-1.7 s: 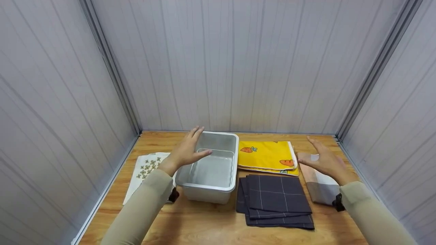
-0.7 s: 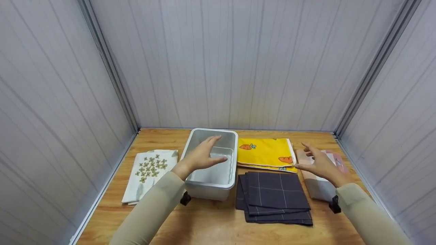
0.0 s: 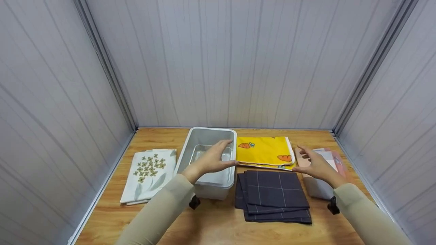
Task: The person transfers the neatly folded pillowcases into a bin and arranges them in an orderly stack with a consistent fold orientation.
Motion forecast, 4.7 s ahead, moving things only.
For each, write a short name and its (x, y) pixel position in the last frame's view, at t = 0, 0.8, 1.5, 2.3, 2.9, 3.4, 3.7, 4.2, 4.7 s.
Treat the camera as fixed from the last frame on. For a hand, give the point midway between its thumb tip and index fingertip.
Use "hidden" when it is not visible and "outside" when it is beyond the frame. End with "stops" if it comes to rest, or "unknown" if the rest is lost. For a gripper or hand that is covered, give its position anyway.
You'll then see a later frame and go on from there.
left hand: (233, 150) (243, 155) (252, 161) (261, 170) (264, 176) (258, 176) (253, 175) (247, 175) (248, 177)
right hand: (293, 156) (289, 160) (288, 163) (285, 167) (285, 170) (287, 173) (287, 175) stops

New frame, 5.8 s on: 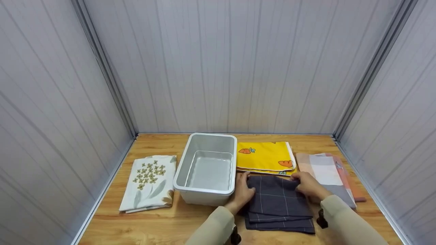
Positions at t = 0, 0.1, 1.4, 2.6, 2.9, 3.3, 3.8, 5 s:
dark grid-patterned pillowcase: (277, 202) (278, 202) (283, 200) (287, 199) (287, 198) (289, 194) (284, 186) (274, 176)
left hand: (249, 179) (249, 179) (253, 187) (264, 186) (267, 186) (270, 183) (266, 176) (252, 166)
right hand: (294, 184) (295, 184) (298, 179) (305, 172) (304, 169) (305, 166) (303, 162) (298, 156)

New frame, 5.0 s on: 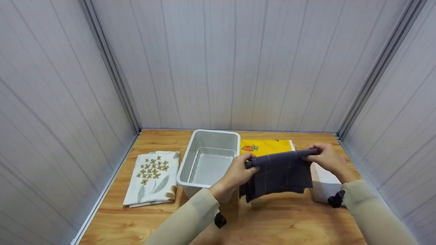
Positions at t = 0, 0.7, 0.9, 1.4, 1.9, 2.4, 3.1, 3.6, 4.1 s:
dark grid-patterned pillowcase: (278, 174) (276, 168) (276, 165) (275, 159) (274, 157) (275, 157) (272, 157) (266, 154) (261, 147)
left hand: (256, 164) (248, 159) (247, 159) (243, 158) (252, 149) (261, 143) (262, 139) (260, 136) (254, 127)
right hand: (302, 154) (299, 146) (298, 143) (290, 135) (282, 132) (278, 131) (278, 130) (280, 132) (284, 135)

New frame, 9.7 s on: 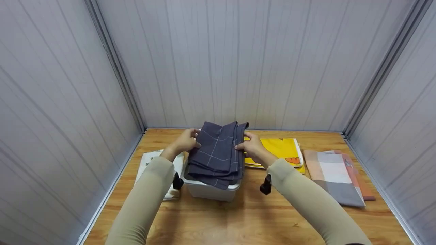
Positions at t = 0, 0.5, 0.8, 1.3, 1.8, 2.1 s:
dark grid-patterned pillowcase: (217, 152) (216, 154) (215, 155) (214, 157) (214, 167) (214, 167)

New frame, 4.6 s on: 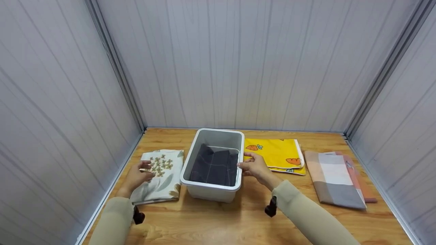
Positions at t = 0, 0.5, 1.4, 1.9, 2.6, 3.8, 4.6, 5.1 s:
white floral pillowcase: (158, 176) (158, 176) (158, 176) (159, 177) (161, 176) (163, 161) (163, 149) (164, 141)
left hand: (152, 167) (145, 170) (141, 175) (143, 177) (148, 175) (153, 152) (154, 137) (155, 127)

